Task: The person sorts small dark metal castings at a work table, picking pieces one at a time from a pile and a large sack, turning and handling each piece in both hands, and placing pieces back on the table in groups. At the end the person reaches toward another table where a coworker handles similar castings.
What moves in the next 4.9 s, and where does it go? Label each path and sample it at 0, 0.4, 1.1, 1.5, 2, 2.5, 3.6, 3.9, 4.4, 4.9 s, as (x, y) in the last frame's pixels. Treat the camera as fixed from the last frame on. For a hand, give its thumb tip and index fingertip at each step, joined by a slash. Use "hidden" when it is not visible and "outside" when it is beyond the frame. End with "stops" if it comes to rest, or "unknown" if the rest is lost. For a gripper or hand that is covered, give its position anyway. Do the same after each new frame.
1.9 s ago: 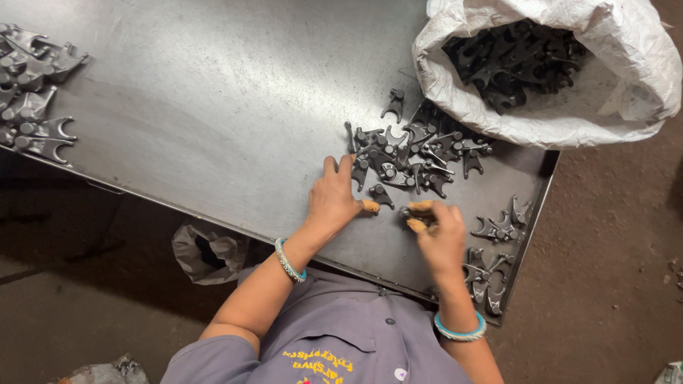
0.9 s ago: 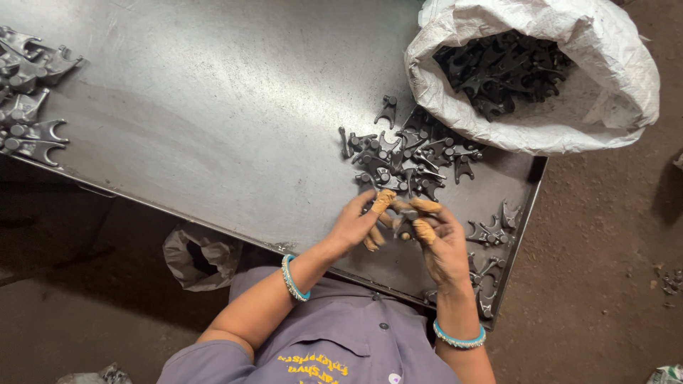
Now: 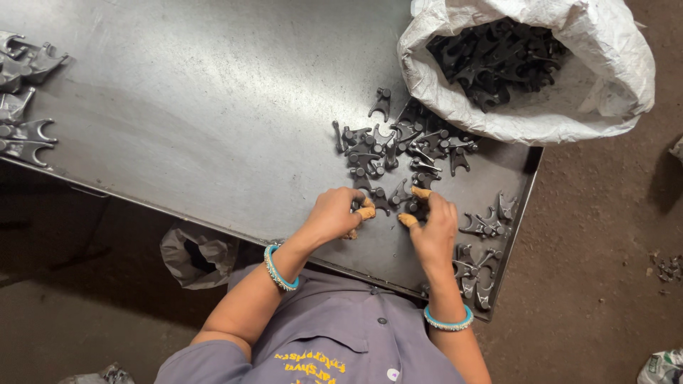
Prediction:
dark forked metal casting: (356, 207) (362, 205) (366, 227) hidden hidden hidden hidden hidden hidden hidden
dark forked metal casting: (418, 208) (419, 210) (404, 208) (360, 220) (337, 202) (363, 223) hidden hidden hidden hidden
dark forked metal casting: (400, 194) (400, 194) (400, 194) (400, 194) (411, 207) (398, 214) hidden hidden hidden hidden
dark forked metal casting: hidden hidden hidden hidden hidden hidden (416, 194) (413, 195) (405, 205) (375, 207)
left hand: (370, 213)/(368, 206) (382, 209)/(378, 208) (387, 201)/(391, 216) (368, 187)/(385, 210) (349, 170)/(362, 179) (378, 197)/(387, 200) (447, 78)/(451, 62) (391, 175)/(394, 158) (380, 201)/(380, 199) (363, 178)/(375, 180)
right hand: (406, 217)/(425, 195) (432, 219)/(440, 194) (417, 208)/(415, 203) (397, 215)/(407, 196) (412, 211)/(417, 203) (418, 205)/(409, 206) (411, 203)/(414, 183) (413, 205)/(427, 182) (413, 213)/(417, 192) (391, 218)/(400, 198)

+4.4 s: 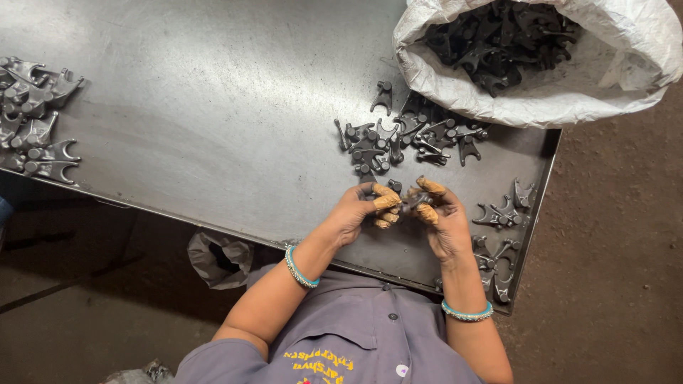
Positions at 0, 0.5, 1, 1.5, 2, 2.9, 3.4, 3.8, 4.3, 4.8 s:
dark forked metal casting: (414, 201) (383, 204) hidden hidden hidden hidden hidden hidden hidden hidden
dark forked metal casting: (394, 187) (394, 189) (395, 191) (425, 213) (426, 196) (355, 182) (379, 218) (380, 216) hidden hidden
dark forked metal casting: hidden hidden hidden hidden hidden (404, 192) (419, 197) (419, 193) (375, 194) hidden
left hand: (389, 198)/(388, 195) (370, 175)/(382, 176) (361, 185)/(342, 157) (386, 187)/(358, 154) (370, 168)/(382, 166) (374, 173)/(368, 159) (398, 192)/(404, 201) (397, 191)/(407, 198) (383, 158)/(397, 173) outside
right hand: (423, 208)/(426, 186) (399, 215)/(408, 194) (386, 198)/(397, 181) (444, 218)/(449, 192) (438, 198)/(435, 177) (402, 202)/(411, 182) (433, 206)/(437, 179) (430, 197)/(428, 188) (416, 178)/(419, 162) (393, 187)/(404, 162)

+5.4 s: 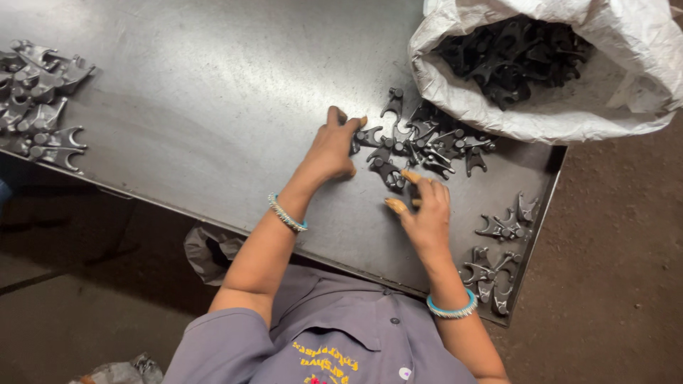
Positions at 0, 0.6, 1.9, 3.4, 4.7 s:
dark forked metal casting: (393, 179) (426, 205) (370, 191) hidden hidden
dark forked metal casting: hidden hidden (425, 207) (375, 191) hidden
dark forked metal casting: hidden hidden hidden (426, 203) (370, 193)
left hand: (348, 170)/(363, 120) (391, 187)/(376, 142) (383, 193)/(383, 178) (387, 196)/(387, 177) (379, 167)/(390, 157)
right hand: (389, 202)/(405, 178) (438, 205)/(440, 192) (419, 217)/(431, 199) (415, 210)/(426, 190) (435, 218)/(439, 196)

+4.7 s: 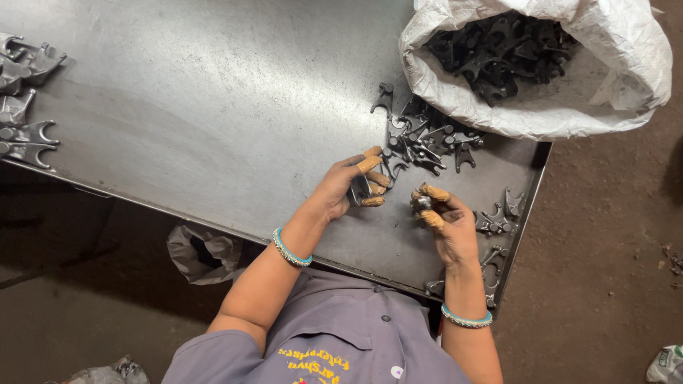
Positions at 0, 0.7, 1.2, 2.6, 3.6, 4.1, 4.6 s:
dark forked metal casting: (423, 203) (356, 194) (359, 214) hidden hidden hidden hidden
dark forked metal casting: (392, 165) (388, 177) (406, 190) (352, 185) (462, 97) hidden hidden
dark forked metal casting: hidden hidden hidden (410, 190) (470, 91) hidden hidden
dark forked metal casting: hidden hidden hidden hidden (442, 168) (421, 201) (426, 197)
left hand: (369, 162)/(380, 152) (361, 168)/(373, 165) (376, 194)/(386, 188) (342, 145)/(373, 159) (450, 45)/(481, 61) (407, 132)/(406, 106) (386, 161)/(400, 109)
right hand: (424, 213)/(428, 191) (402, 176)/(393, 156) (407, 205)/(422, 181) (408, 199)/(421, 179) (438, 174)/(448, 162) (429, 208)/(441, 197) (423, 206)/(432, 186)

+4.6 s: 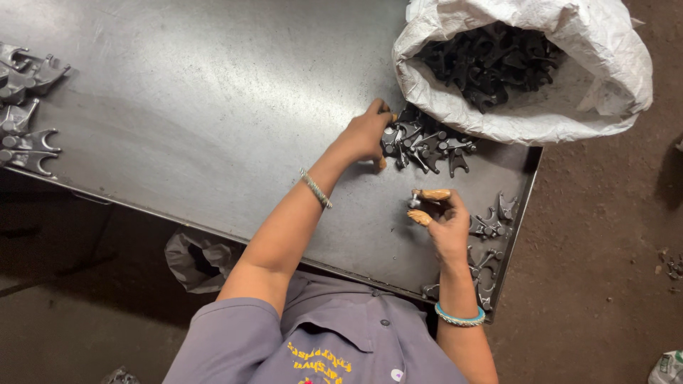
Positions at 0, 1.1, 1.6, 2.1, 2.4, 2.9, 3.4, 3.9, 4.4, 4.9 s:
dark forked metal casting: hidden (366, 162) (372, 183) hidden hidden hidden hidden hidden hidden hidden
dark forked metal casting: hidden (415, 190) (431, 192) (363, 202) (350, 194) hidden hidden hidden hidden hidden
dark forked metal casting: hidden (390, 183) (390, 183) (390, 183) (389, 183) (425, 202) (349, 186) (357, 194) (379, 213) hidden
dark forked metal casting: hidden hidden hidden hidden hidden (400, 187) (399, 192) (422, 197) (391, 210) hidden
left hand: (381, 167)/(394, 117) (375, 176)/(366, 157) (385, 190)/(380, 177) (371, 174)/(384, 179) (364, 172)/(365, 165) (383, 189)/(387, 181) (351, 168)/(371, 172) (356, 172)/(379, 177) (391, 185)/(399, 190) (499, 33)/(485, 17)
right hand: (418, 212)/(426, 192) (415, 204)/(429, 179) (446, 205)/(433, 183) (400, 196)/(407, 180) (388, 204)/(405, 188) (441, 206)/(433, 198) (402, 198)/(404, 177) (441, 198)/(432, 186) (402, 196)/(408, 188) (414, 177)/(422, 154)

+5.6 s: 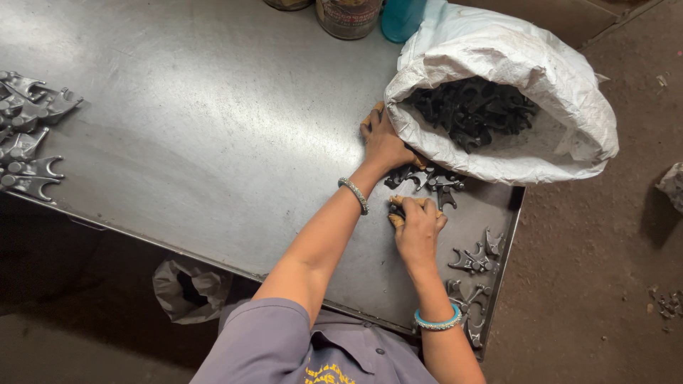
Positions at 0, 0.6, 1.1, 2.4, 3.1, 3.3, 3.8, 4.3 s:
dark forked metal casting: (397, 209) (409, 234) (407, 251) (358, 232) (349, 252) (345, 250) (347, 252) (357, 253)
dark forked metal casting: hidden (412, 213) (412, 213) (411, 242) (358, 241) (352, 240) (355, 243) (360, 247)
dark forked metal casting: hidden hidden hidden (395, 200) (402, 199) (402, 215) (406, 222) (404, 246)
left hand: (420, 157)/(401, 100) (406, 160)/(403, 122) (391, 190)/(396, 162) (356, 218)/(366, 215) (354, 224)/(367, 223) (354, 221)/(367, 225) (356, 224)/(370, 226) (365, 221)/(377, 222)
right hand: (403, 219)/(402, 205) (408, 246)/(424, 222) (417, 261)/(426, 236) (402, 249)/(416, 234) (397, 209)/(413, 182) (393, 223)/(413, 201) (411, 235)/(421, 219) (414, 238)/(407, 229)

